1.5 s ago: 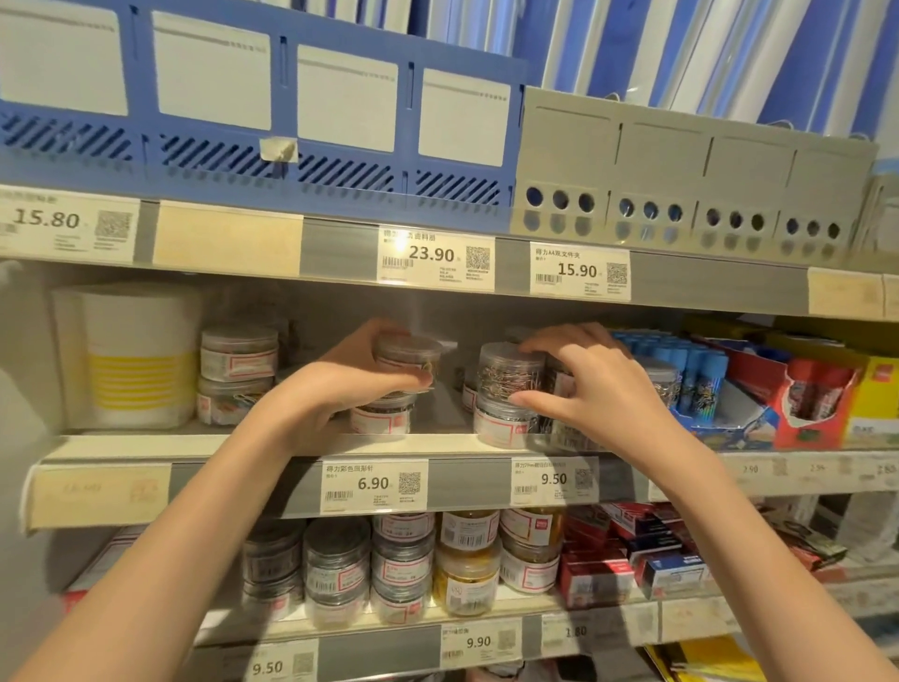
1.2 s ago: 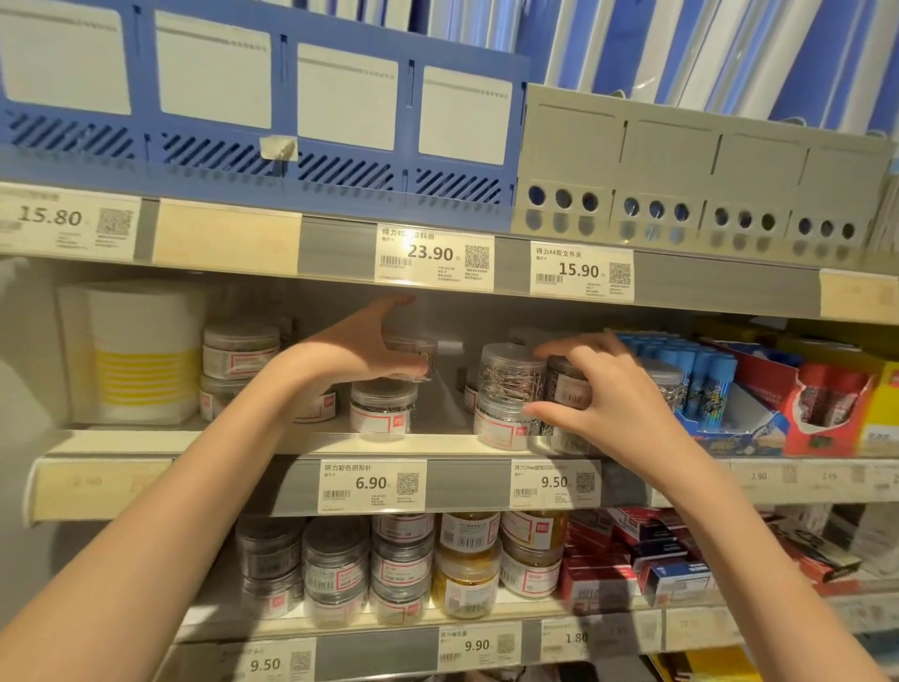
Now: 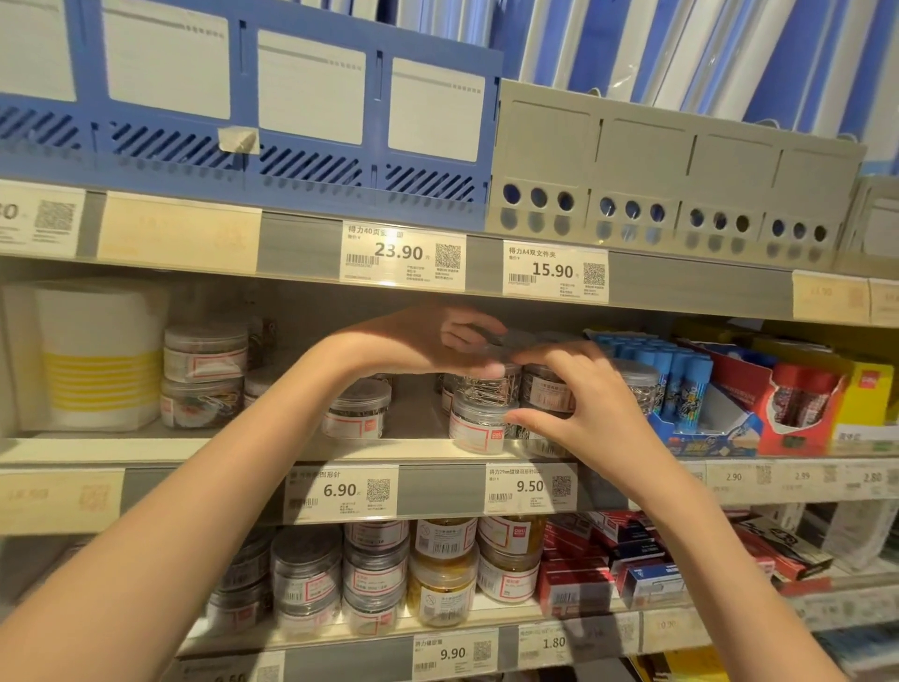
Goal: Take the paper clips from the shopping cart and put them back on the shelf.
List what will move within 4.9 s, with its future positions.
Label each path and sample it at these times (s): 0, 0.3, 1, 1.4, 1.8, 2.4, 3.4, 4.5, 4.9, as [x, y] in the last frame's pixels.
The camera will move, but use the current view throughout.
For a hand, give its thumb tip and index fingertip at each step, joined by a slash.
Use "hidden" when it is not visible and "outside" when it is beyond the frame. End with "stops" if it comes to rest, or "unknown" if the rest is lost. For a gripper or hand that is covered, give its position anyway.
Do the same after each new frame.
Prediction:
clear paper clip jar with red-white label: [354, 411] [354, 411] [354, 411] [354, 411] [354, 411] [359, 406] [473, 359] stops
clear jar of metal paper clips: [486, 380] [489, 372] [461, 349] [465, 350] [465, 347] [462, 346] hidden hidden hidden
left hand: [508, 376]/[512, 336] [502, 375]/[511, 332] [479, 345]/[469, 324] [486, 349]/[476, 329] [473, 333]/[465, 306] [392, 413]/[403, 384] [500, 349]/[502, 329] [482, 351]/[484, 324] [350, 402]/[357, 397]
right hand: [499, 410]/[508, 356] [509, 410]/[515, 346] [539, 408]/[556, 365] [540, 406]/[557, 364] [540, 409]/[555, 360] [540, 409]/[562, 364] [541, 407]/[565, 364] [539, 408]/[560, 360] [478, 379]/[493, 329]

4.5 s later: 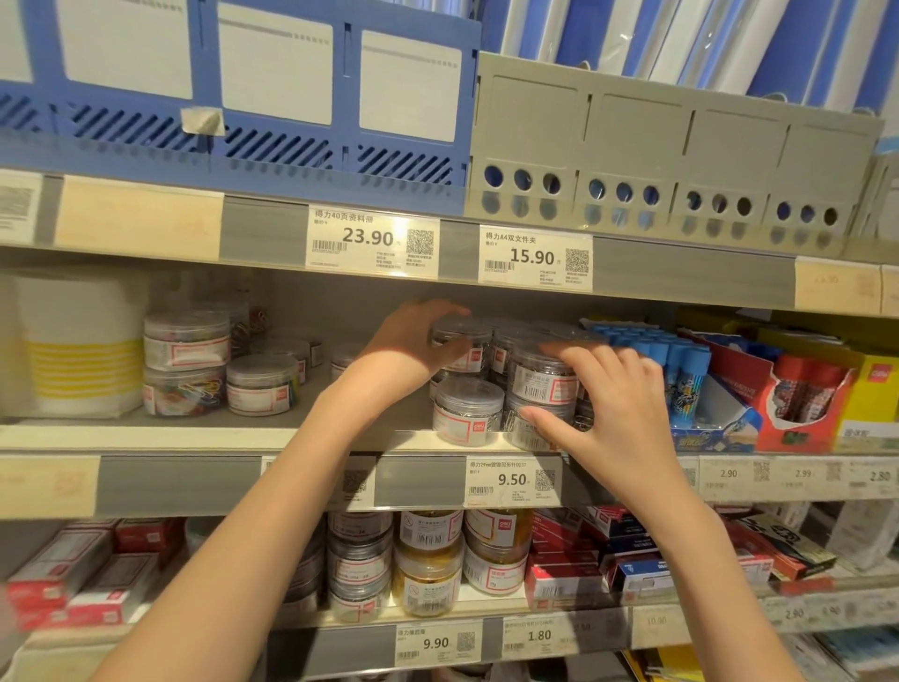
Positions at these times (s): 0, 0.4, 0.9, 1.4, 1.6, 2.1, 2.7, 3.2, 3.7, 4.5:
clear paper clip jar with red-white label: [346, 364] [346, 364] [345, 366] [343, 362] [327, 330] [286, 317] [286, 318] [285, 319] [281, 325] [281, 325]
left hand: [469, 341]/[473, 313] [326, 392]/[337, 387] [265, 408]/[279, 430] [262, 406]/[275, 436] [265, 405]/[273, 437] [264, 401]/[272, 434] [262, 401]/[271, 434] [261, 402]/[272, 436] [263, 408]/[282, 403] outside/[503, 594]
right hand: [523, 400]/[548, 351] [455, 370]/[475, 318] [351, 370]/[342, 330] [344, 371]/[338, 337] [332, 339]/[329, 304] [282, 324]/[287, 293] [281, 332]/[286, 297] [283, 320]/[302, 272] [285, 352]/[301, 300] outside/[573, 597]

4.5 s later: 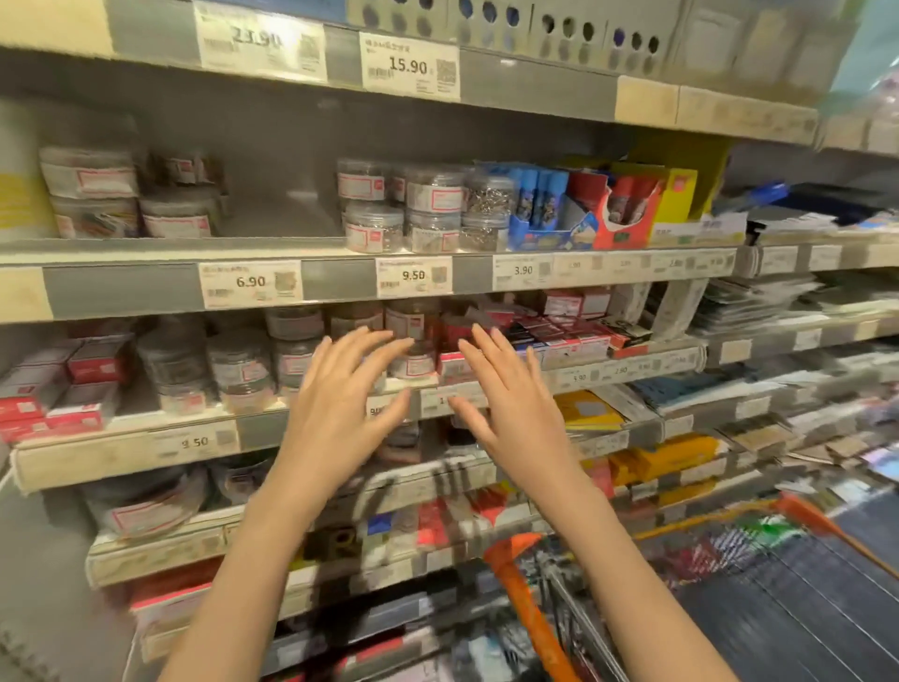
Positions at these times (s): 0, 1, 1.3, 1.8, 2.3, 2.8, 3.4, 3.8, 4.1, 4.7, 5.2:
clear jar of multicolored paper clips: hidden [759, 623] [759, 623] [759, 623] [759, 623] [831, 650] [785, 679] [775, 633] [746, 618] [707, 617] [672, 605]
left hand: [409, 385]/[410, 342] [748, 589]/[753, 557] [746, 593]/[759, 569] [776, 651]/[789, 633] outside/[771, 671] outside/[749, 674] outside outside/[702, 670] outside/[696, 667] outside/[662, 653] [654, 666]/[634, 647]
right hand: [451, 396]/[460, 343] [755, 634]/[792, 596] [754, 648]/[795, 622] outside outside outside outside outside [683, 670]/[696, 667] [682, 662]/[692, 663] [679, 651]/[702, 641]

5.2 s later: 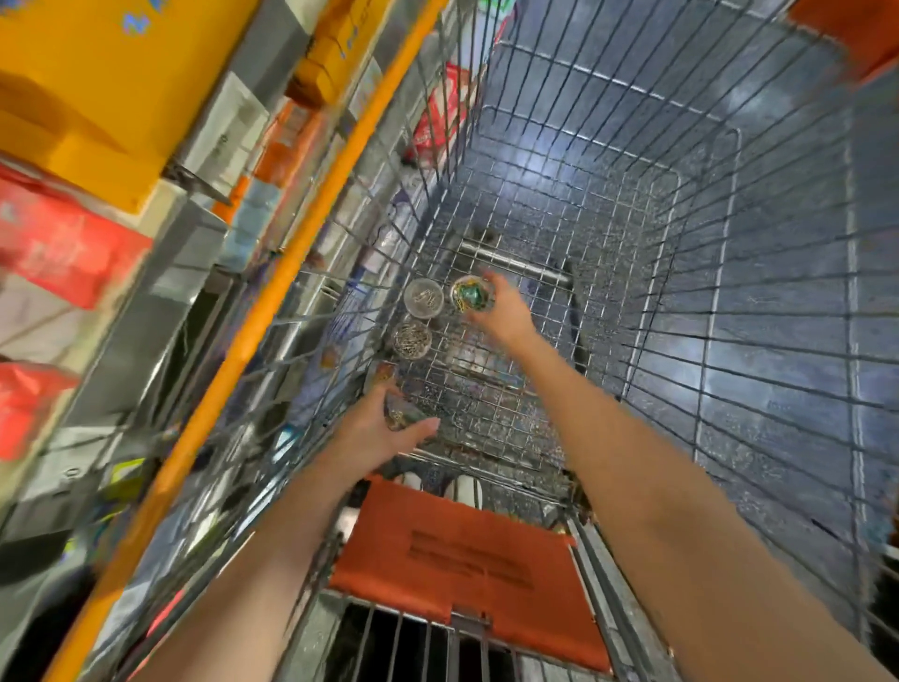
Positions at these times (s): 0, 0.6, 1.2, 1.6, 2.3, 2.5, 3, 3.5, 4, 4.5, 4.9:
clear jar of green and colored paper clips: [471, 295] [465, 334] [462, 390] [425, 429] [405, 442] [397, 432] [410, 431] [410, 424] [441, 396] [341, 384] hidden
clear jar of silver paper clips: [423, 298] [423, 298] [423, 298] [423, 298] [423, 298] [423, 298] [423, 303] [454, 337] [505, 353] [675, 361] hidden
left hand: [437, 423]/[408, 398] [431, 442]/[412, 399] [450, 460]/[412, 390] [445, 463]/[414, 402] [424, 462]/[387, 432] [416, 451]/[380, 424] [423, 451]/[385, 411] [432, 448]/[393, 404] [481, 447]/[415, 382] outside/[253, 261] unknown
right hand: [464, 319]/[483, 273] [455, 355]/[474, 314] [448, 412]/[467, 368] [425, 447]/[435, 404] [435, 370]/[441, 327] [440, 343]/[438, 298] [433, 329]/[417, 279] [450, 365]/[454, 313] [494, 385]/[504, 310] [625, 564]/[735, 170] unknown

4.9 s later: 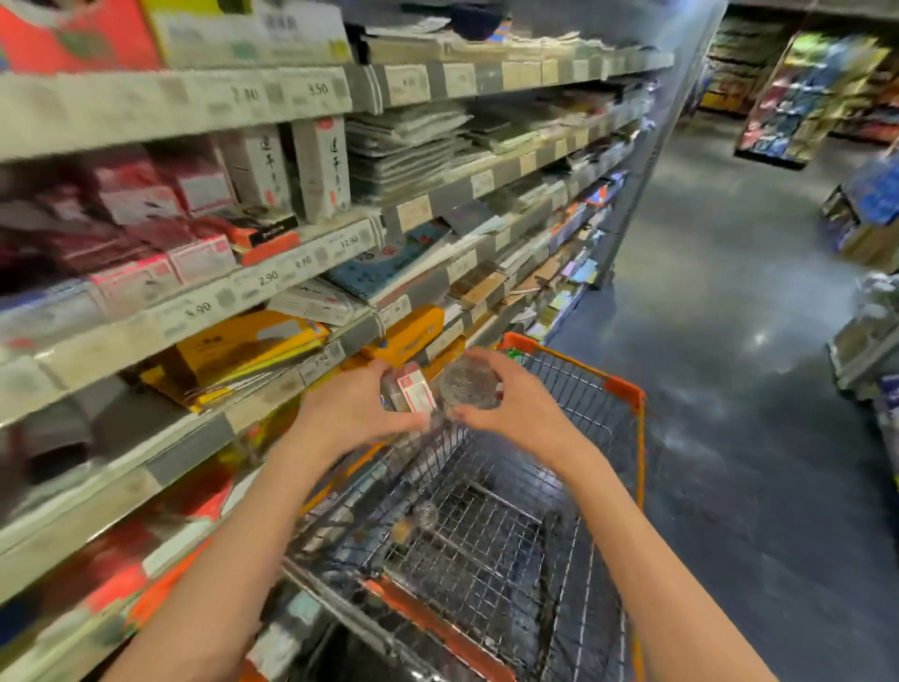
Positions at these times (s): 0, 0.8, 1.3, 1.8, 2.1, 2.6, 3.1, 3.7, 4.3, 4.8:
clear jar of green and colored paper clips: [412, 389] outside hidden hidden hidden hidden hidden hidden hidden hidden
clear jar of silver paper clips: [468, 387] outside hidden hidden hidden hidden hidden hidden hidden hidden
left hand: [439, 418]/[399, 372] outside unknown
right hand: [448, 409]/[460, 347] outside unknown

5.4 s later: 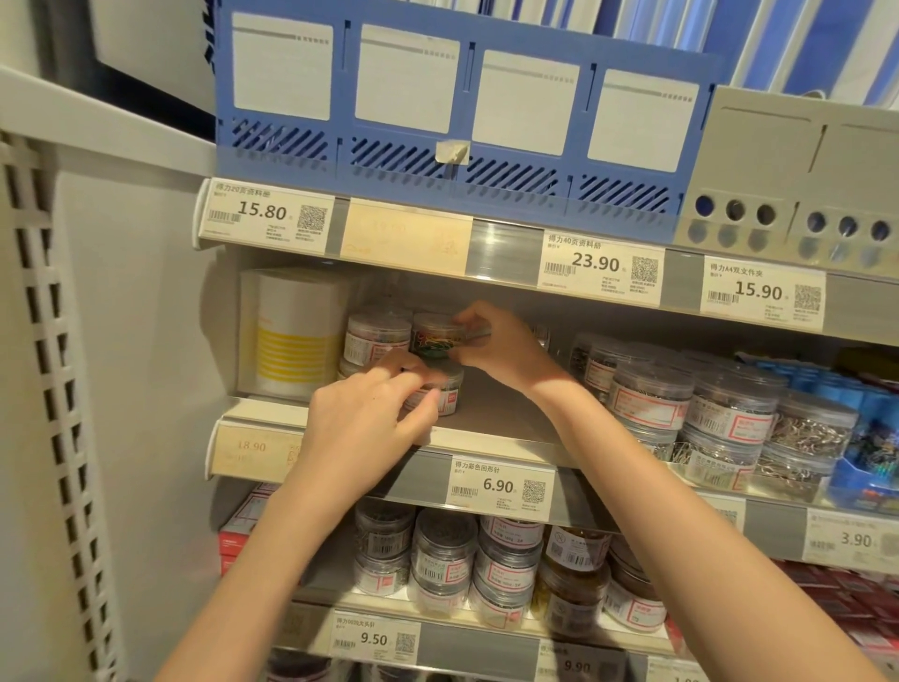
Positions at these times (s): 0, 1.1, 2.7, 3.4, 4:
clear jar of green and colored paper clips: hidden [552, 347] [541, 340] [540, 333] [493, 389]
left hand: [437, 391]/[421, 403] [472, 387]/[458, 377] [539, 367]/[545, 321] [557, 367]/[550, 323] [519, 422]/[516, 333]
right hand: [450, 357]/[451, 330] [572, 377]/[587, 332] [653, 413]/[649, 373] [647, 419]/[652, 355] [507, 412]/[493, 337]

